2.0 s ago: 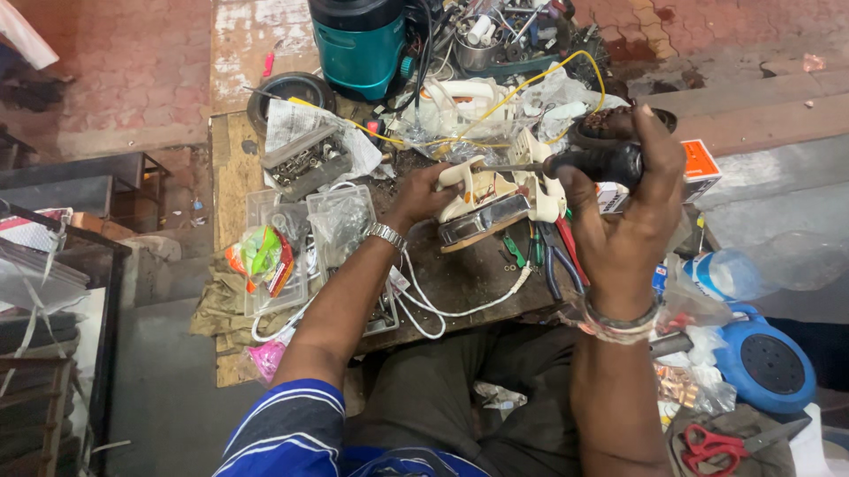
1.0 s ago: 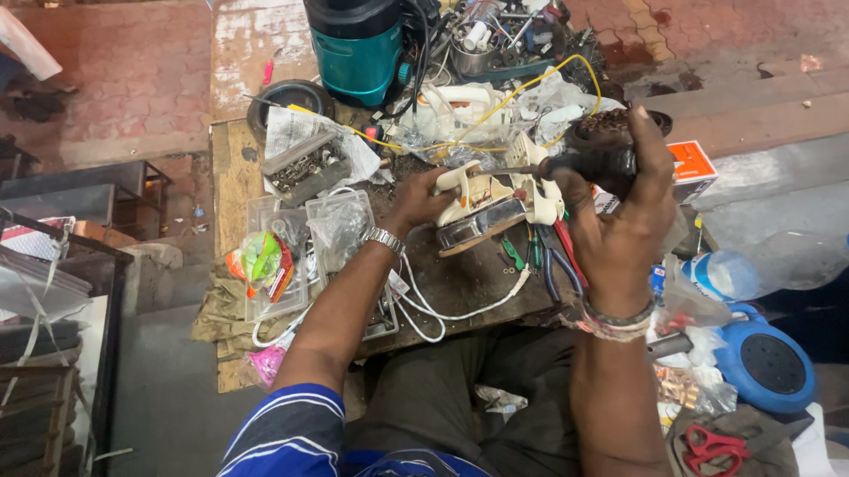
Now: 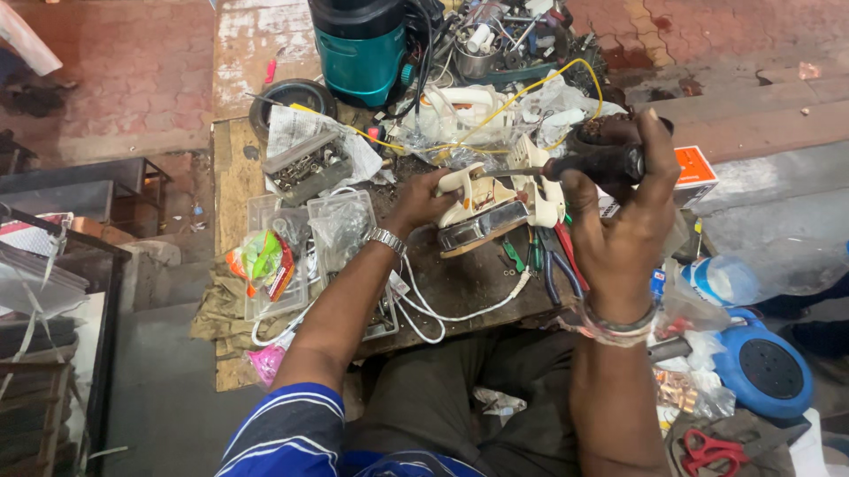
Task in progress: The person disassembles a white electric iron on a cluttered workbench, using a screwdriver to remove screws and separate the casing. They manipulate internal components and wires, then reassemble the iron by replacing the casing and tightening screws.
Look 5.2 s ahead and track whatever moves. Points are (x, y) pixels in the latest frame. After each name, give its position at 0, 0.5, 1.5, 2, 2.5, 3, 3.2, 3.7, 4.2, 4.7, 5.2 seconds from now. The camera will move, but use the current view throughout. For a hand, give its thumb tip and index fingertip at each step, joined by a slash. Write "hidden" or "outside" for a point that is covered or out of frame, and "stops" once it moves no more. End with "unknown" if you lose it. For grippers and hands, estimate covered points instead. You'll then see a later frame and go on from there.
black-handled screwdriver: (573, 167) (568, 155) (563, 157) (568, 162) (563, 166) (562, 168) (560, 165) (563, 169) (562, 168) (567, 167) (556, 172)
right hand: (566, 174)/(644, 127) (559, 166)/(628, 107) (556, 162)/(617, 104) (555, 163)/(626, 109) (553, 170)/(618, 107) (542, 171)/(624, 118) (550, 177)/(619, 115) (550, 169)/(626, 113) (556, 174)/(620, 118) (553, 171)/(631, 117) (555, 176)/(606, 121)

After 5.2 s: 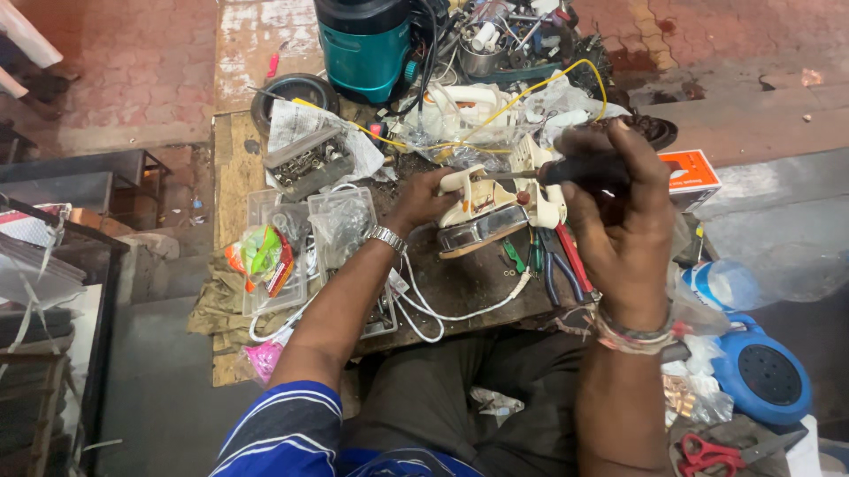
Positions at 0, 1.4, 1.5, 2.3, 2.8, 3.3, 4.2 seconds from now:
white electric iron: (479, 213) (483, 216) (483, 214) (458, 230) (458, 232) (447, 246) (444, 239)
black-handled screwdriver: (565, 174) (626, 187) (652, 204) (489, 301) (492, 290) (482, 294) hidden
left hand: (461, 195)/(460, 178) (462, 197)/(463, 179) (462, 195)/(463, 178) (435, 194)/(440, 173) (435, 198)/(437, 175) (436, 204)/(444, 191) (412, 201)/(428, 176)
right hand: (563, 177)/(620, 123) (619, 186)/(717, 165) (651, 201)/(747, 185) (514, 318)/(517, 302) (502, 310)/(504, 289) (481, 268)/(488, 259) (485, 263)/(491, 254)

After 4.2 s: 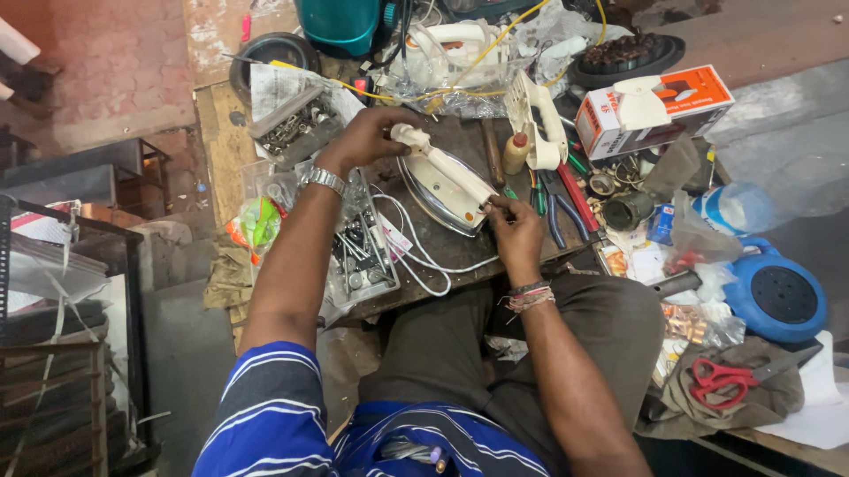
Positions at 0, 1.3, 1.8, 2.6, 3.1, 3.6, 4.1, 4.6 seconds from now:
small white plastic handle cover: (409, 134) (409, 130) (408, 134) (394, 121) (404, 118) (413, 138) (422, 143) (421, 145)
left hand: (407, 152)/(420, 123) (399, 119)/(416, 115) (400, 120)/(414, 118) (386, 105)/(398, 103) (400, 128)/(403, 103) (404, 138)/(414, 119) (407, 141)/(420, 130) (402, 145)/(421, 133)

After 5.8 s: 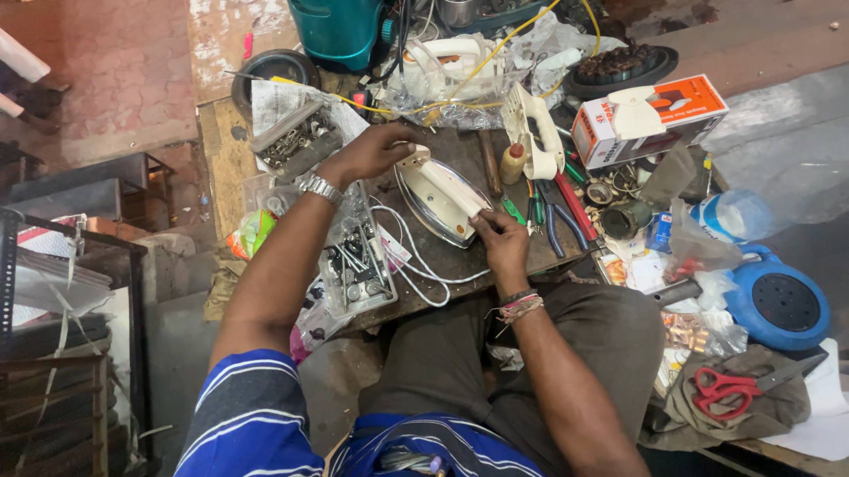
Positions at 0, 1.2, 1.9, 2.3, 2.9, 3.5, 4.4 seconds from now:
left hand: (413, 151)/(419, 141) (415, 165)/(428, 146) (408, 166)/(421, 147) (408, 164)/(420, 142) (408, 164)/(421, 146) (410, 162)/(424, 131) (410, 148)/(425, 109)

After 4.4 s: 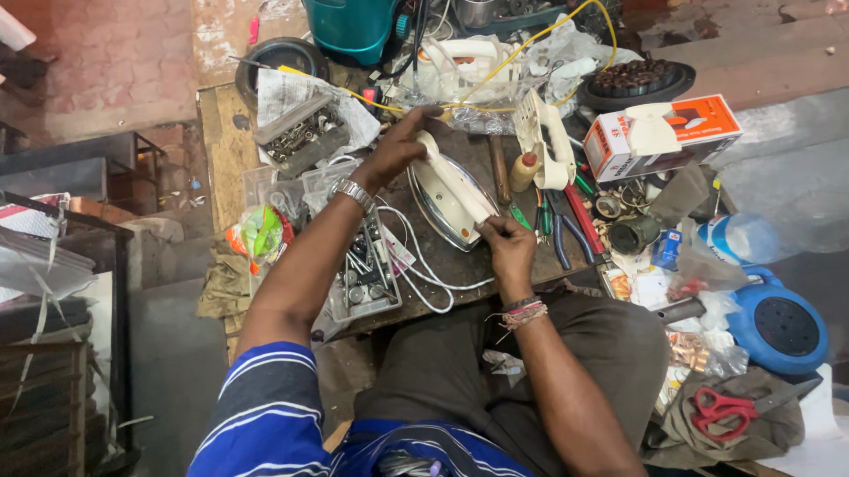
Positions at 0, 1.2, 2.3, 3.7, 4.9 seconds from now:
white electric iron: (450, 196) (456, 207) (459, 206) (459, 225) (482, 196)
left hand: (425, 150)/(442, 112) (437, 174)/(449, 155) (439, 167)/(443, 150) (460, 195)/(465, 186) (467, 187)/(474, 181)
right hand: (480, 225)/(484, 222) (484, 225)/(487, 222) (490, 221)/(494, 223) (473, 171)/(480, 156) (544, 220)/(561, 199)

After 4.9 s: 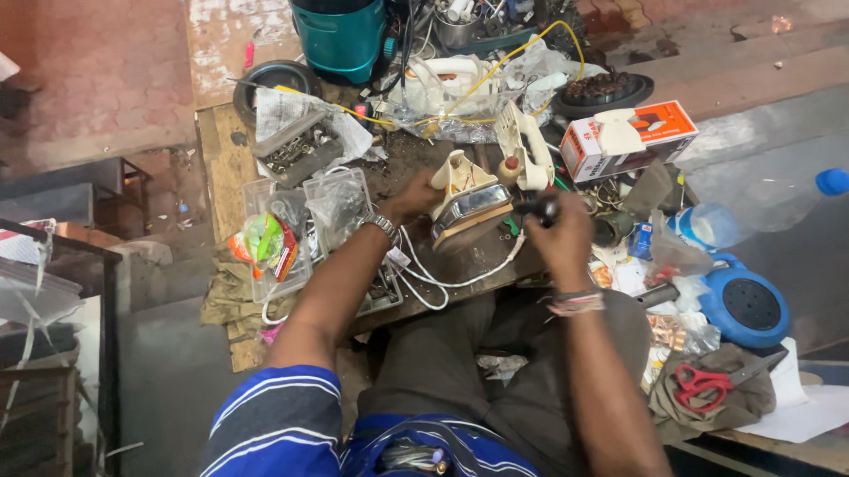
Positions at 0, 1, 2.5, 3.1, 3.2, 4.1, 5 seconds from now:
black-handled screwdriver: (536, 209) (567, 130) (516, 112) (522, 114) (521, 113) (528, 114) (529, 113)
right hand: (529, 217)/(543, 197) (581, 139)/(623, 87) (510, 120)/(536, 40) (499, 118)/(543, 42) (504, 123)/(539, 49) (506, 123)/(548, 42) (517, 122)/(552, 39)

